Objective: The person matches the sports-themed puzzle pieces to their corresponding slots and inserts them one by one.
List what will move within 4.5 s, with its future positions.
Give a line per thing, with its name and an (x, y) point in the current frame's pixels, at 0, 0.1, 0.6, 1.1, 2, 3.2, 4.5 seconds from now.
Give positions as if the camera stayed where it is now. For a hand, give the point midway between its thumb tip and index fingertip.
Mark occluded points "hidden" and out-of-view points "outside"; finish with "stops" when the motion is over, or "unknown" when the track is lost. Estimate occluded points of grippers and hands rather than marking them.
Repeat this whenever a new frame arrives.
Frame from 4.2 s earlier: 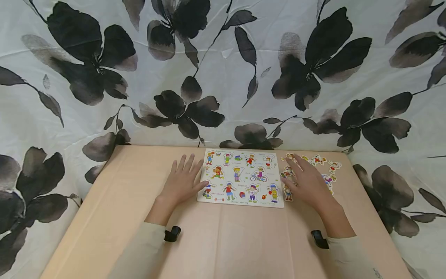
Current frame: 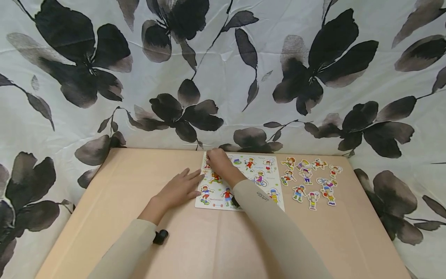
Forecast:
green-shirted child puzzle piece: (314, 200) (314, 200) (314, 200) (314, 200) hidden (314, 202) (242, 166)
right hand: (206, 162) (206, 162) (211, 161) (230, 163) (282, 180) (312, 201) (239, 165)

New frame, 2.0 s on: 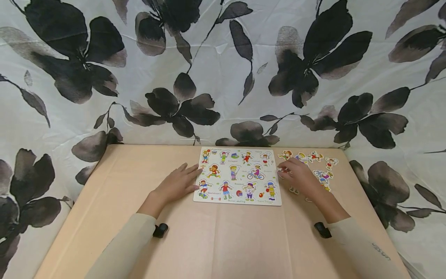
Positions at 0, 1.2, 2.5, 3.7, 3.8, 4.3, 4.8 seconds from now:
green-shirted child puzzle piece: hidden (310, 192) (239, 159) (224, 156) stops
right hand: (279, 172) (308, 191) (236, 158) (220, 156) (222, 153) (241, 146) (269, 154)

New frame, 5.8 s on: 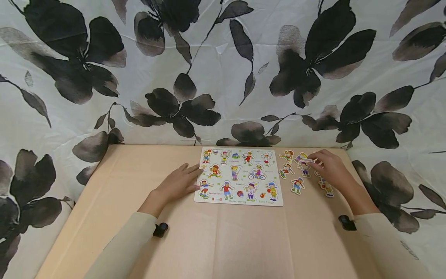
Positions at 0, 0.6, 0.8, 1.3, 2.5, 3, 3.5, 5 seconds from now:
red-shirted soccer player puzzle piece: (318, 157) (318, 157) (318, 157) (318, 157) (315, 157) (299, 159) (271, 155) (247, 157)
right hand: (309, 162) (308, 170) (311, 171) (322, 162) (320, 155) (301, 156) (275, 153) (245, 156)

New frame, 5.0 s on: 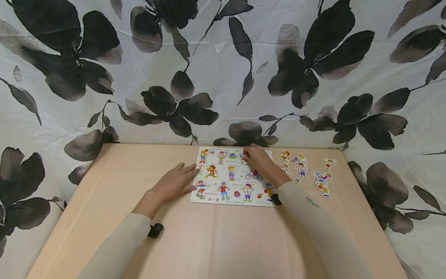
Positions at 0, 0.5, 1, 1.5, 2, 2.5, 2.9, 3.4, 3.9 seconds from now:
child with paddle puzzle piece: (330, 164) (330, 164) (330, 164) (329, 164) (329, 164) (328, 164) (319, 160) (297, 158) (272, 158)
right hand: (242, 156) (254, 154) (289, 159) (320, 159) (330, 164) (329, 164) (320, 160) (297, 156) (271, 157)

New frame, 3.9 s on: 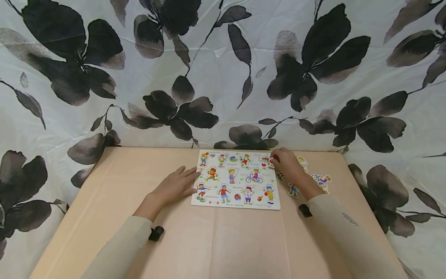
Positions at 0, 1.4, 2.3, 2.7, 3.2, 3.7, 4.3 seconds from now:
yellow karate child puzzle piece: (285, 159) (285, 159) (285, 159) (284, 160) (283, 158) (276, 159) (250, 166)
right hand: (271, 160) (268, 159) (288, 158) (284, 159) (285, 157) (278, 159) (250, 165)

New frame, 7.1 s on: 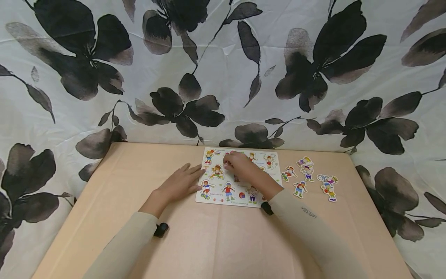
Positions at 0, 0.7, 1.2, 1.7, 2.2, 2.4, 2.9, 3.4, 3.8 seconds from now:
purple-shirted blond child puzzle piece: (305, 161) (305, 161) (305, 163) (305, 165) (304, 165) (302, 162) (282, 164) (252, 171) (236, 176)
right hand: (222, 167) (258, 167) (292, 165) (304, 164) (304, 164) (303, 162) (282, 163) (251, 169) (234, 175)

